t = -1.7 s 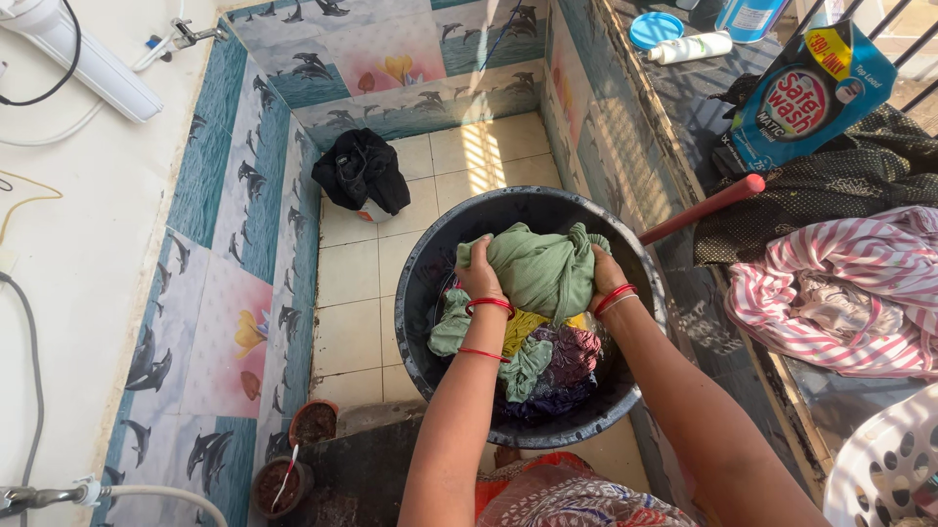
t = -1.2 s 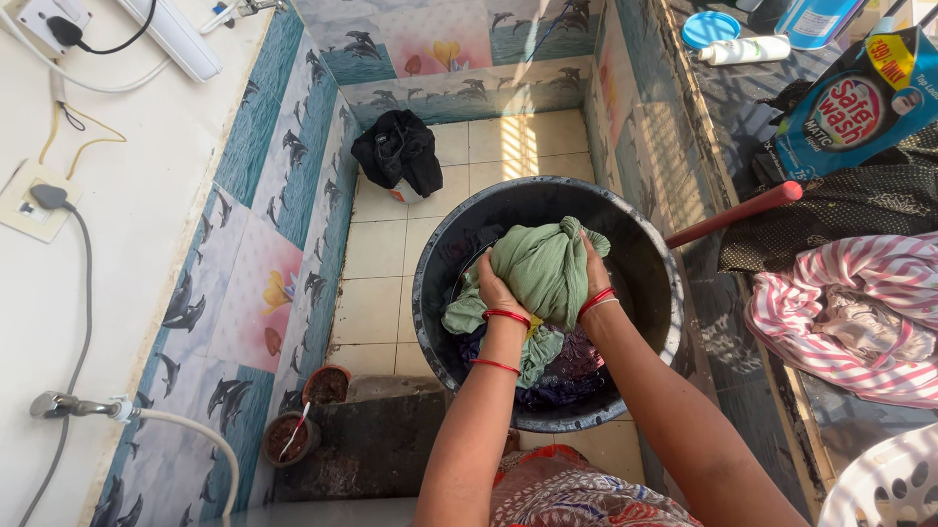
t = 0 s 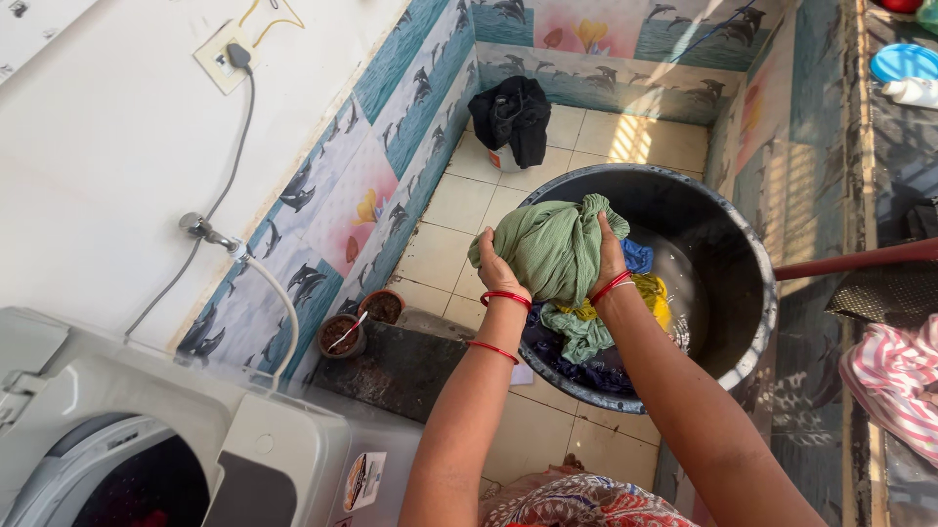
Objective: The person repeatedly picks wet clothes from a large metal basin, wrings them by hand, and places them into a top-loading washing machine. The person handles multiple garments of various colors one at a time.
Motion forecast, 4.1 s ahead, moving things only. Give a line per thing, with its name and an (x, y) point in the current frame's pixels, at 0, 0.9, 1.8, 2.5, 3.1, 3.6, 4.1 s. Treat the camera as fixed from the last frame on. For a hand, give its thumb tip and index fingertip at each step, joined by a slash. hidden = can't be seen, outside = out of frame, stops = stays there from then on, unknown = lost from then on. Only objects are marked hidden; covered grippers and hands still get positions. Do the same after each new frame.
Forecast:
olive green garment: (550, 249) (154, 387) outside outside hidden hidden hidden
left hand: (483, 229)/(496, 230) (58, 417)/(104, 380) (141, 409)/(151, 388) (428, 227)/(442, 229) (593, 243)/(596, 237) (622, 261)/(622, 257) (608, 286)/(598, 275)
right hand: (602, 209)/(569, 212) (228, 272)/(209, 282) (160, 386)/(179, 372) (441, 237)/(436, 245) (620, 236)/(609, 245) (667, 254)/(658, 261) (645, 275)/(639, 281)

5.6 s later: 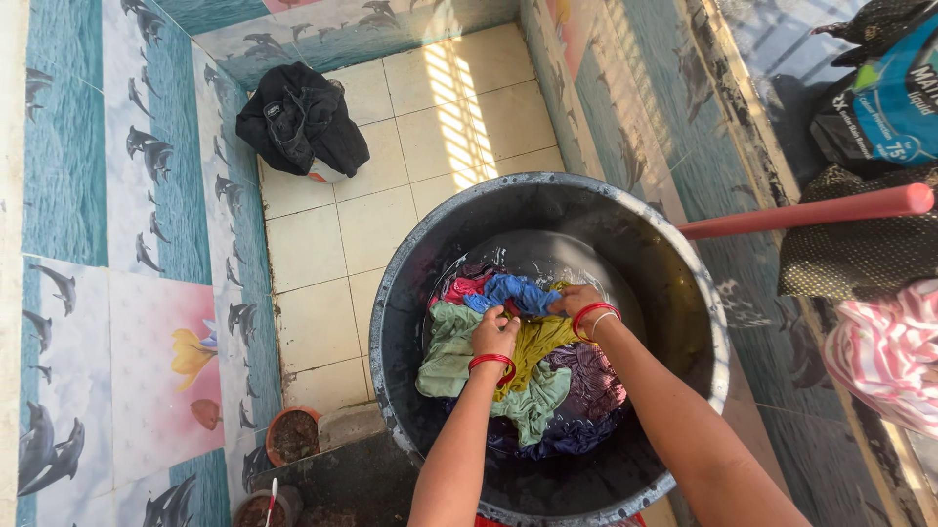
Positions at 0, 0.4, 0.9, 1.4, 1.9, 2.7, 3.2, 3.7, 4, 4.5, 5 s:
blue garment: (516, 294) (550, 317) (601, 289) (592, 295) (596, 298) (592, 322) (630, 272) (601, 298) (617, 292) (649, 266) (663, 262)
left hand: (517, 319)/(500, 306) (545, 334)/(509, 302) (578, 323)/(551, 301) (546, 302)/(541, 305) (578, 263)/(574, 275) (579, 340)/(539, 278) (622, 323)/(595, 303) (568, 220)/(563, 234) (629, 239)/(599, 265) (577, 322)/(538, 264) (543, 273)/(543, 262)
right hand: (549, 307)/(557, 294) (571, 308)/(574, 309) (640, 275)/(659, 274) (640, 279)/(641, 270) (567, 363)/(591, 322) (620, 286)/(622, 297) (725, 204)/(703, 207) (626, 279)/(638, 274) (586, 307)/(641, 237) (710, 234)/(701, 227) (737, 228)/(741, 202)

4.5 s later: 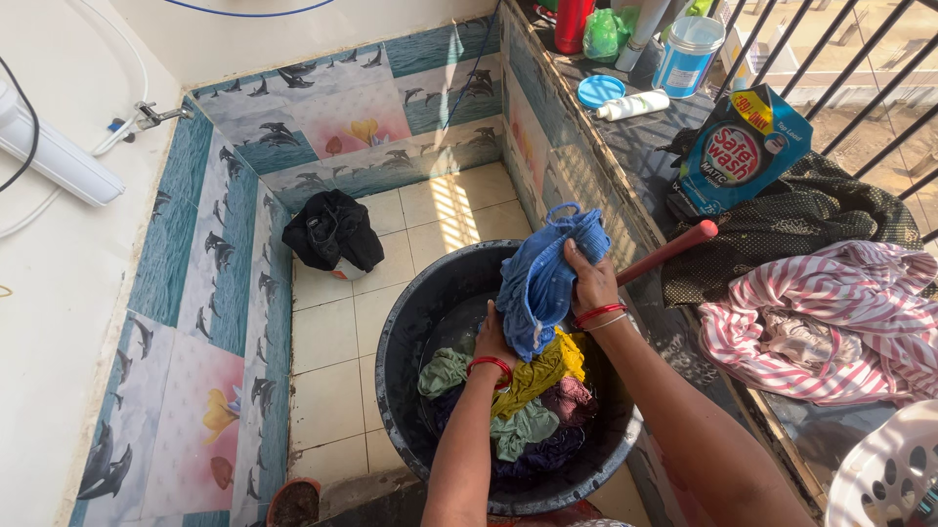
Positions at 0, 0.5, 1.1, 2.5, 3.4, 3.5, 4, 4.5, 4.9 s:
left hand: (519, 344)/(488, 302) (491, 307)/(492, 301) (539, 284)/(539, 270) (484, 272)/(511, 262) (482, 268)/(488, 268) (486, 269)/(504, 262) (492, 273)/(500, 266) (482, 271)/(505, 270) (477, 278)/(499, 276)
right hand: (567, 246)/(563, 243) (592, 248)/(595, 234) (530, 303)/(557, 272) (601, 249)/(550, 247) (562, 256)/(543, 252) (561, 254)/(537, 254) (560, 248)/(527, 250) stops

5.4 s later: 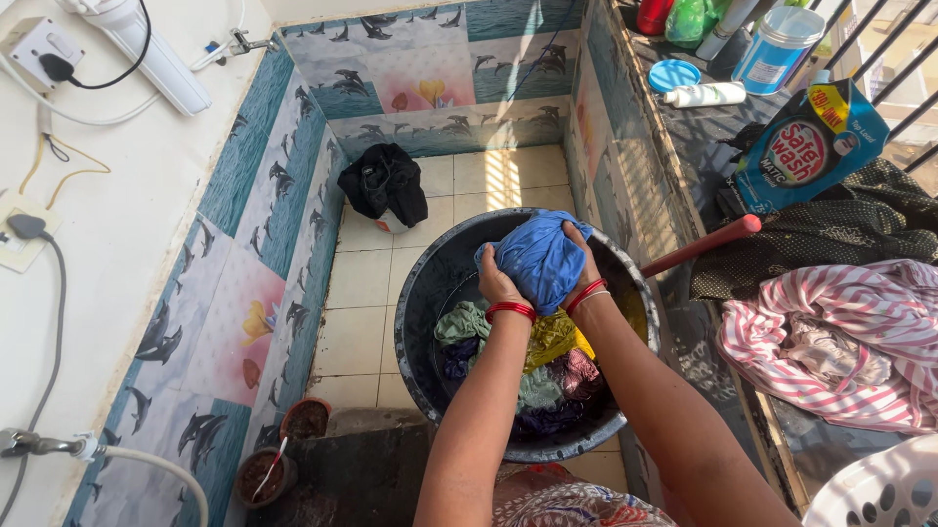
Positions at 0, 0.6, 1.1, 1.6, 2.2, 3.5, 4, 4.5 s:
blue garment: (539, 259) (458, 280) (319, 360) outside outside hidden hidden hidden
mustard yellow garment: (553, 338) (553, 338) (553, 338) (553, 338) (553, 338) (553, 338) (553, 338) (544, 311)
left hand: (483, 245)/(497, 241) (391, 295)/(396, 286) (232, 404)/(247, 375) outside outside (362, 334)/(377, 321) (470, 295)/(479, 291) (522, 356)/(521, 348)
right hand: (568, 222)/(536, 228) (484, 237)/(447, 244) (335, 303)/(296, 315) outside outside (405, 311)/(405, 321) (512, 284)/(509, 293) (548, 318)/(550, 320)

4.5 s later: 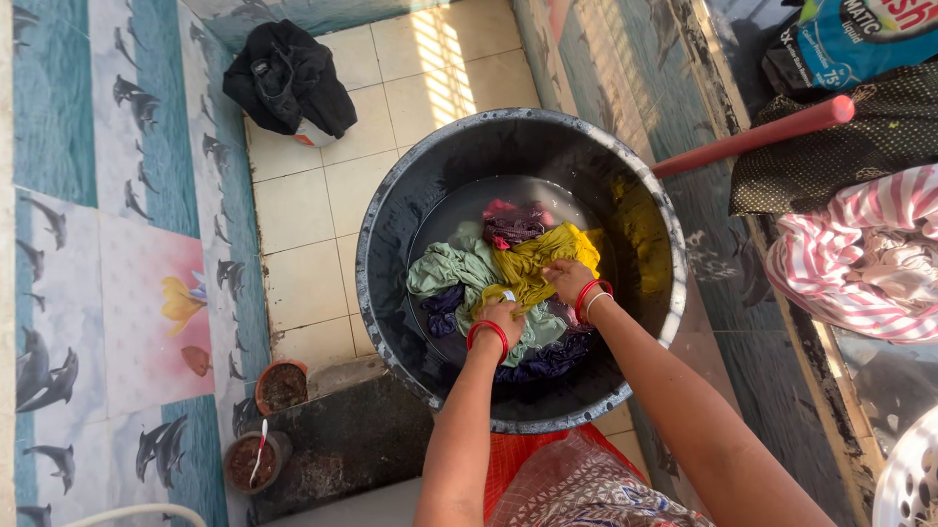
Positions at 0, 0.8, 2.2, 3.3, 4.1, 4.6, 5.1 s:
mustard yellow garment: (539, 263) (547, 269) (573, 229) (588, 201) (610, 139) (598, 162) (594, 167)
left hand: (522, 319)/(518, 307) (511, 314)/(495, 292) (554, 196)/(565, 199) (556, 211)/(503, 158) (590, 136)/(547, 97) (537, 154)/(556, 150) (536, 134)/(556, 128)
right hand: (544, 269)/(545, 268) (559, 303)/(569, 281) (564, 271)/(607, 219) (595, 133)/(597, 92) (655, 123)/(600, 136) (643, 125)/(611, 111) (639, 107)/(604, 114)

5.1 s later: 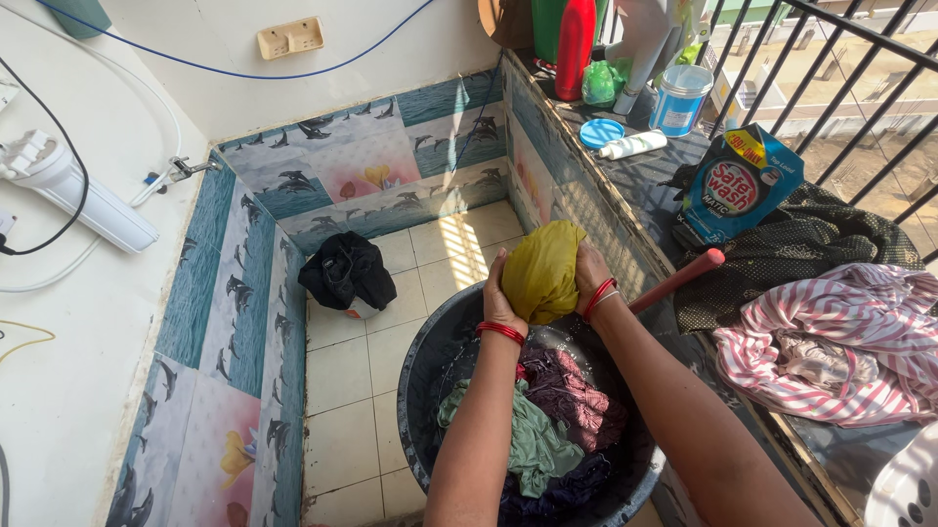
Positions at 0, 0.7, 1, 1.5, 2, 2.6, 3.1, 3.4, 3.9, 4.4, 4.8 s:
mustard yellow garment: (542, 272) (547, 275) (554, 275) (548, 269) (551, 271) (548, 257) (535, 274) (530, 280) (518, 292) (466, 319) (381, 367)
left hand: (501, 254)/(519, 252) (508, 255)/(517, 254) (519, 245)/(502, 229) (507, 245)/(517, 246) (504, 253)/(516, 248) (486, 258)/(500, 250) (475, 288)/(493, 278) (466, 302)/(482, 290) (465, 302)/(480, 297) (414, 343)/(424, 334) (326, 411)/(338, 393)
right hand: (571, 235)/(551, 242) (568, 254)/(562, 249) (576, 245)/(542, 253) (578, 238)/(551, 239) (578, 242)/(554, 236) (566, 235)/(574, 231) (550, 255)/(558, 250) (549, 262)/(558, 258) (552, 264)/(529, 262) (497, 284)/(467, 299) (412, 318)/(380, 337)

